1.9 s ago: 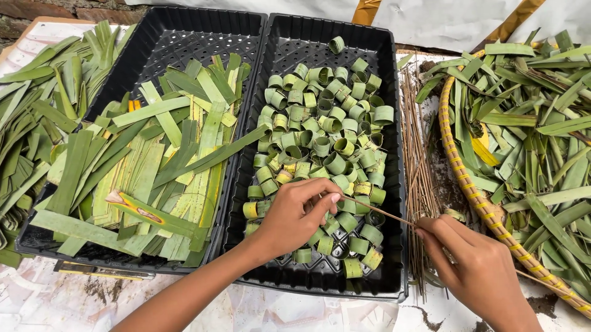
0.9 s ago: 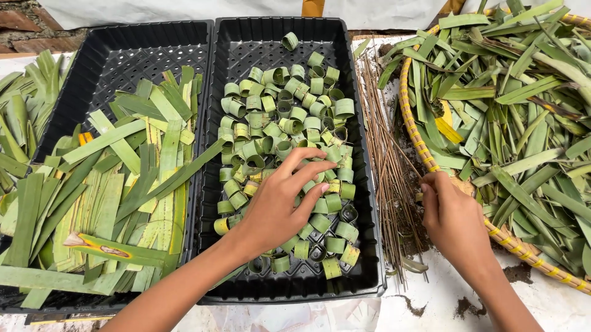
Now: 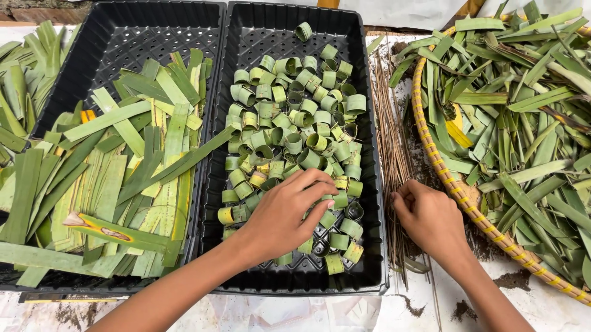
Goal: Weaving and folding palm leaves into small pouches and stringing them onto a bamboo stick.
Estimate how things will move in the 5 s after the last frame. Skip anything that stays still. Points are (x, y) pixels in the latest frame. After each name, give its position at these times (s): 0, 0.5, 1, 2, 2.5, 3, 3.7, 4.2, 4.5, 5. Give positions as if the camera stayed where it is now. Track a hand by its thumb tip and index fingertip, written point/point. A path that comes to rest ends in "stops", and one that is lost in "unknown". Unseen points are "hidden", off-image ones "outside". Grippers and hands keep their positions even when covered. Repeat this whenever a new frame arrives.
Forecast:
long thin bamboo stick: hidden hidden hidden (369, 122) (392, 162) (391, 98) (463, 82) (411, 159) (383, 165) (376, 171)
left hand: (327, 200)/(333, 199) (344, 199)/(352, 185) (326, 198)/(339, 195) (326, 160)/(358, 143) (264, 201)/(265, 206) (229, 197)/(237, 192) (261, 254)/(277, 247) (134, 211)/(139, 194) (116, 190)/(97, 183) (145, 184)/(126, 181)
right hand: (396, 199)/(401, 208) (422, 186)/(431, 189) (390, 198)/(402, 201) (417, 227)/(418, 226) (496, 167)/(509, 162) (545, 150)/(529, 154) (480, 150)/(453, 143) (403, 180)/(404, 159) (342, 183)/(337, 154) (242, 203)/(237, 186)

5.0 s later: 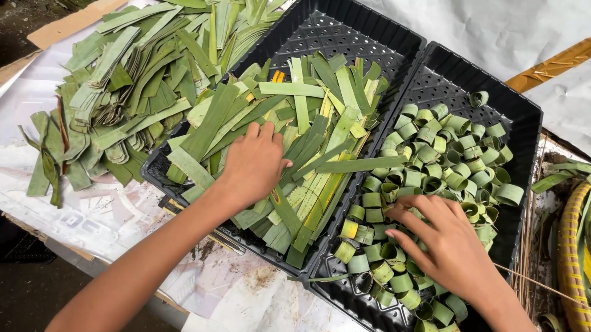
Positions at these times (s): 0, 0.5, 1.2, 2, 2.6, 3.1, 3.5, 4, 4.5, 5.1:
long thin bamboo stick: (499, 266) (497, 263) (590, 305) stops
green palm leaf strip with brown-yellow spot: (280, 203) (341, 167) (351, 154) (390, 196) (484, 280) (530, 272) (500, 255) (494, 249) (504, 258) (535, 274)
left hand: (292, 162)/(275, 149) (327, 167)/(331, 165) (328, 141)/(336, 139) (366, 217)/(375, 212) (479, 278)/(474, 268) (495, 261)/(477, 272) (471, 240)/(483, 231) (466, 235)/(483, 225) (475, 252)/(495, 241) (503, 264)/(515, 250)
right hand: (391, 235)/(390, 215) (399, 215)/(397, 195) (316, 217)/(315, 205) (397, 194)/(393, 195) (494, 252)/(489, 253) (509, 265)/(521, 244) (492, 261)/(507, 249) (468, 280)/(495, 249) (486, 288)/(499, 275) (509, 269)/(513, 276)

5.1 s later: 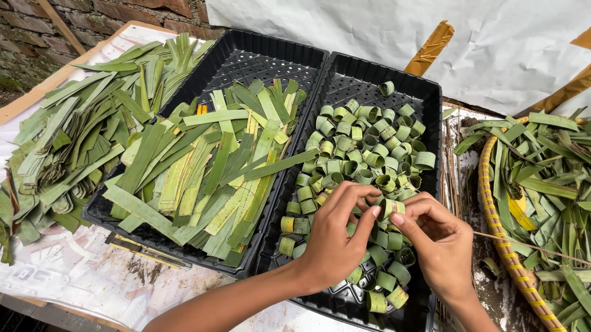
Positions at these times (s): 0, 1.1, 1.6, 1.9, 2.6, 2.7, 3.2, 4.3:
long thin bamboo stick: (494, 237) (475, 234) (496, 258) (507, 275) (506, 279) (503, 274) (501, 276) (485, 270)
green palm leaf strip with brown-yellow spot: (391, 211) (349, 168) (380, 203) (381, 208) (391, 215) (386, 211) (390, 217) (381, 201)
left hand: (375, 212)/(383, 198) (346, 174)/(348, 178) (378, 210)/(374, 212) (380, 219)/(380, 215) (388, 232)/(386, 225) (386, 227)/(384, 218) (387, 232)/(386, 226) (381, 214)/(378, 220)
right hand: (393, 217)/(397, 223) (401, 210)/(395, 203) (393, 224)/(393, 220) (401, 229)/(395, 225) (409, 235)/(406, 239) (405, 235)/(402, 232) (401, 237)/(398, 237) (394, 222)/(389, 232)

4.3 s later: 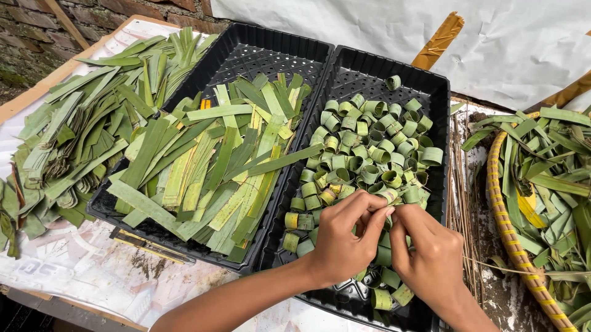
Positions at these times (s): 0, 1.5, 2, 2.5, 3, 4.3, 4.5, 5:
long thin bamboo stick: (494, 267) (498, 256) (494, 258) (498, 259) (495, 217) (480, 217) stops
green palm leaf strip with brown-yellow spot: (388, 196) (380, 204) (376, 201) (383, 199) (388, 208) (393, 202) (392, 202) (368, 201)
left hand: (388, 209)/(385, 215) (377, 195)/(381, 199) (372, 194)/(379, 198) (381, 207)/(385, 207) (384, 208)/(387, 213) (383, 203)/(384, 201) (385, 210)/(383, 208) (318, 214)/(326, 214)
right hand: (401, 218)/(396, 228) (395, 214)/(386, 220) (391, 211)/(383, 214) (392, 212)/(386, 216) (396, 221)/(398, 225) (399, 221)/(398, 216) (395, 216)/(392, 220) (377, 204)/(380, 211)

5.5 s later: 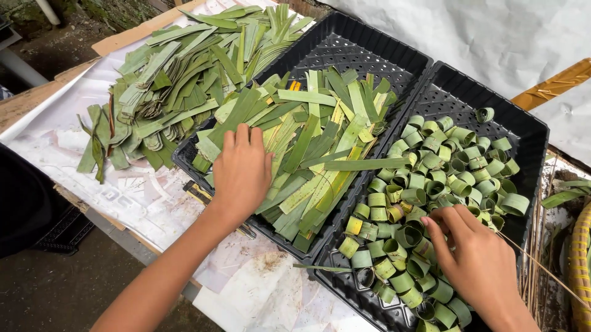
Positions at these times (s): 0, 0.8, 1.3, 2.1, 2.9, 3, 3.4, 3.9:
yellow-green palm leaf strip: (279, 152) (261, 141) (330, 160) (490, 271) (486, 274) (481, 284) (491, 287) (479, 264)
left hand: (275, 156)/(261, 146) (254, 143)/(242, 147) (303, 165)/(305, 174) (437, 254)/(434, 265) (479, 283)/(471, 292) (485, 283)/(481, 290) (505, 280)/(505, 278) (478, 257)/(488, 254)
right hand: (424, 222)/(433, 224) (385, 214)/(390, 217) (396, 214)/(410, 172) (511, 277)/(506, 245) (510, 269)/(527, 252) (521, 267)/(528, 262) (511, 272)/(518, 270) (499, 270)/(507, 248)

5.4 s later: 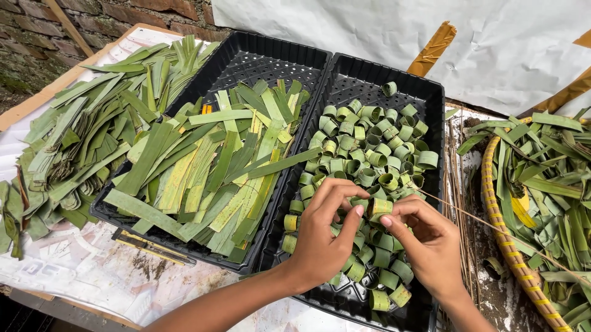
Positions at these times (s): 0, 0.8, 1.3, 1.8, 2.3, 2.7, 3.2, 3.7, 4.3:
long thin bamboo stick: (508, 235) (520, 241) (515, 235) (499, 265) (496, 268) (499, 277) (500, 269) (502, 266) (502, 255)
yellow-green palm leaf strip: (380, 208) (364, 200) (369, 191) (391, 189) (394, 191) (396, 198) (394, 188) (390, 196) (387, 206)
left hand: (363, 209)/(372, 200) (357, 206)/(360, 205) (366, 194)/(369, 192) (387, 196)/(389, 193) (386, 200)/(390, 195) (393, 207)/(394, 204) (384, 200)/(392, 194) (385, 194)/(391, 200) (385, 199)/(391, 210)
right hand: (383, 221)/(385, 217) (418, 194)/(426, 179) (422, 190)/(418, 190) (404, 210)/(394, 204) (402, 212)/(397, 210) (406, 215)/(398, 217) (402, 208)/(400, 204) (405, 211)/(404, 202) (406, 219)/(402, 215)

